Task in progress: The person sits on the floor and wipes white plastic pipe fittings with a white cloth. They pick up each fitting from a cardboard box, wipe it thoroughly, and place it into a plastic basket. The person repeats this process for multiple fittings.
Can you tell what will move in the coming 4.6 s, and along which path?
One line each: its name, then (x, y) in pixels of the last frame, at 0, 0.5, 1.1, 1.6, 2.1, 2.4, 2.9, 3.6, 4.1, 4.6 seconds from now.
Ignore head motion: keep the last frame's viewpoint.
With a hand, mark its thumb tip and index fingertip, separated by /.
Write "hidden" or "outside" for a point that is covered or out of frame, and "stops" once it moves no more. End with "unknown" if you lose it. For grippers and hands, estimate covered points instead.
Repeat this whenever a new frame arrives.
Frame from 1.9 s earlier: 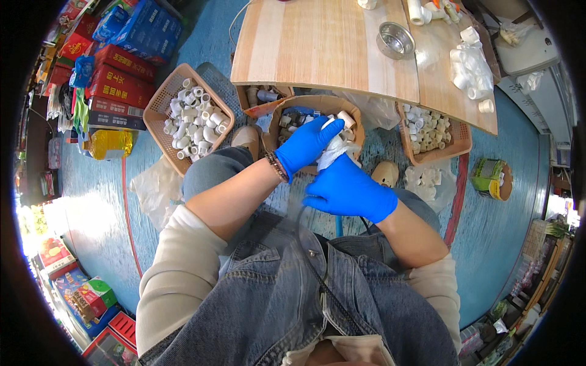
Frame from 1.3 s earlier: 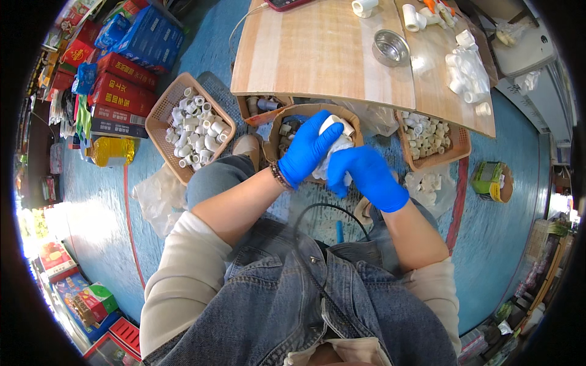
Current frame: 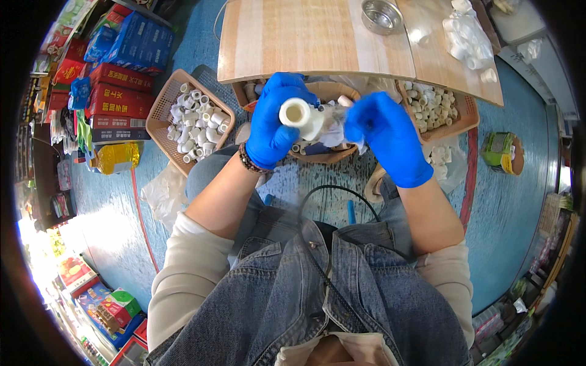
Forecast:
white cloth: (335, 126) (373, 151) (373, 148) (373, 145) (393, 123) (416, 118) (341, 102) (328, 116) (343, 115) (341, 102)
white plastic pipe fitting: (301, 117) (413, 116) hidden hidden hidden hidden hidden hidden hidden hidden
left hand: (303, 130)/(310, 96) (333, 123)/(335, 111) (337, 182)/(348, 169) (306, 115)/(311, 104) (320, 115)/(325, 111) (340, 99)/(354, 99) (356, 106)/(370, 90) (355, 123)/(363, 109) (351, 106)/(354, 93) (353, 102)/(357, 89)
right hand: (381, 88)/(349, 108) (426, 111)/(414, 108) (340, 198)/(336, 196) (362, 182)/(358, 166) (384, 150)/(382, 136) (489, 105)/(470, 71) (394, 103)/(390, 85) (348, 112)/(346, 111) (351, 101)/(353, 81) (361, 95)/(362, 85)

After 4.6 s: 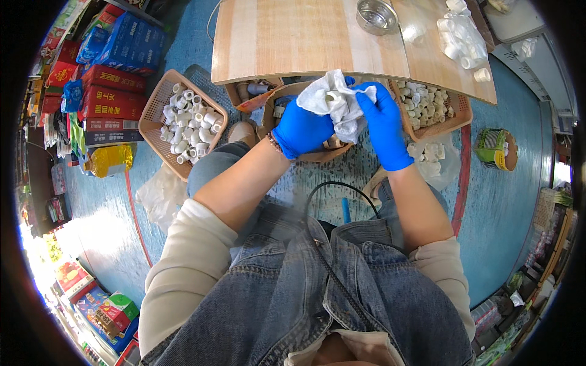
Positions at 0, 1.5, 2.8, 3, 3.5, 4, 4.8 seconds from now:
white cloth: (336, 102) (346, 93) (329, 108) (333, 103) (323, 110) (330, 103) (342, 116)
small white elbow pipe fitting: hidden hidden (355, 99) (348, 116) (374, 90) (356, 93) hidden
left hand: (348, 102)/(351, 89) (319, 77)/(338, 77) (317, 91)/(338, 84) (317, 92)/(334, 82) (306, 88)/(324, 88) (321, 101)/(330, 87) (332, 92)/(334, 88)
right hand: (356, 96)/(357, 86) (361, 96)/(360, 89) (370, 95)/(361, 89) (359, 113)/(354, 105) (382, 92)/(383, 87) (366, 96)/(357, 92) (342, 124)/(342, 110)

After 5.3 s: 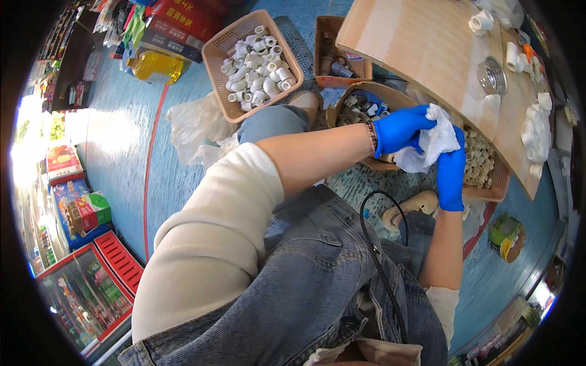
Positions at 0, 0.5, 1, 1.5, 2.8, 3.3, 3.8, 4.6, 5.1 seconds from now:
white cloth: (432, 139) (415, 129) (426, 131) (410, 127) (412, 152) (408, 175) (413, 162) (425, 130) (417, 162)
small white elbow pipe fitting: hidden (449, 134) (454, 134) (459, 134) (437, 144) (434, 161) (445, 159) (463, 155) (440, 155)
left hand: (434, 117)/(442, 118) (423, 92)/(441, 108) (425, 114)/(436, 118) (418, 102)/(430, 112) (416, 139)/(426, 135) (421, 153)/(430, 155) (407, 158)/(411, 149) (428, 128)/(433, 117) (414, 164)/(431, 153)
right hand: (440, 137)/(444, 123) (443, 145)/(458, 131) (451, 144)/(458, 129) (465, 138)/(466, 120) (435, 148)/(435, 140) (429, 169)/(440, 151) (429, 157)/(423, 148) (461, 163)/(470, 141) (434, 165)/(442, 144)

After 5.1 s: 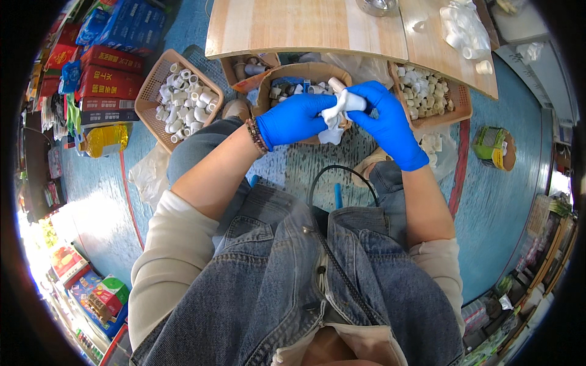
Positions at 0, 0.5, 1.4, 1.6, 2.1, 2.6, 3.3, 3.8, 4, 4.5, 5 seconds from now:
white cloth: (333, 119) (313, 90) (329, 112) (321, 109) (333, 141) (332, 138) (351, 112) (379, 117) (370, 105) (337, 169) (331, 165)
small white elbow pipe fitting: (353, 102) (374, 85) (349, 95) (336, 104) (338, 119) hidden hidden hidden hidden hidden hidden
left hand: (330, 123)/(344, 104) (315, 85)/(323, 80) (324, 94)/(337, 83) (316, 89)/(333, 85) (338, 131)/(337, 135) (337, 134)/(335, 128) (333, 97)/(338, 96) (323, 81)/(331, 81) (333, 96)/(346, 87) (352, 179)/(365, 168) (341, 171)/(352, 163)
right hand: (351, 114)/(349, 89) (372, 95)/(375, 75) (345, 108)/(347, 84) (333, 118)/(337, 95) (340, 111)/(333, 108) unknown

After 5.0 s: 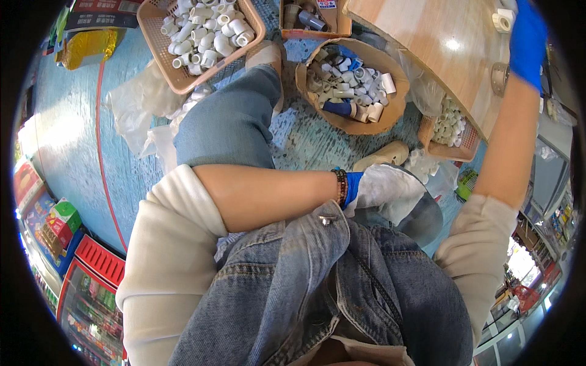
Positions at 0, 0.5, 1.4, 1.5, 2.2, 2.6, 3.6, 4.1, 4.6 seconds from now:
white cloth: (388, 190) (374, 208) (368, 205) (368, 206) (371, 206) (373, 207) (371, 160) (400, 121) (392, 125)
white pipe adapter with metal thread: hidden hidden hidden hidden hidden hidden (422, 117) (426, 121) (424, 134)
left hand: (399, 205)/(406, 197) (368, 223)/(381, 220) (357, 220)/(365, 215) (357, 220)/(365, 215) (355, 221)/(361, 215) (358, 223)/(363, 218) (404, 177)/(393, 173) (423, 150)/(434, 113) (433, 136)/(430, 135)

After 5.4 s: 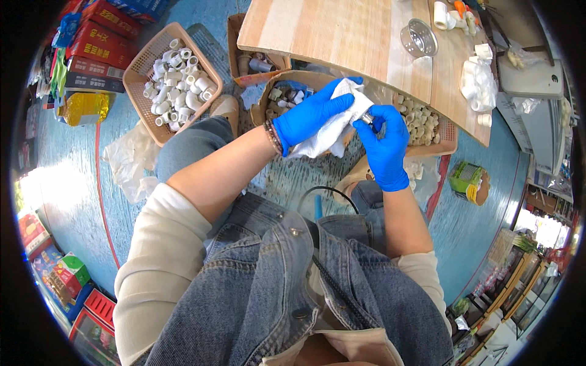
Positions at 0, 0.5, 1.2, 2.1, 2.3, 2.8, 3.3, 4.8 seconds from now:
white cloth: (335, 124) (324, 122) (322, 104) (359, 136) (365, 118) (401, 91) (335, 104) (379, 93)
white pipe adapter with metal thread: (362, 112) (348, 113) (386, 97) (344, 87) (346, 94) (347, 96) (334, 119) (326, 92)
left hand: (349, 97)/(358, 86) (337, 90)/(341, 90) (332, 78)/(338, 79) (333, 85)/(356, 76) (338, 92)/(361, 82) (342, 93)/(359, 85) (339, 96)/(354, 100) (315, 69)/(345, 82)
right hand: (356, 124)/(369, 115) (347, 128)/(357, 118) (401, 105)/(402, 94) (377, 109)/(379, 90) (394, 106)/(393, 94) (397, 104)/(413, 85) (347, 122)/(346, 109) (369, 108)/(366, 89)

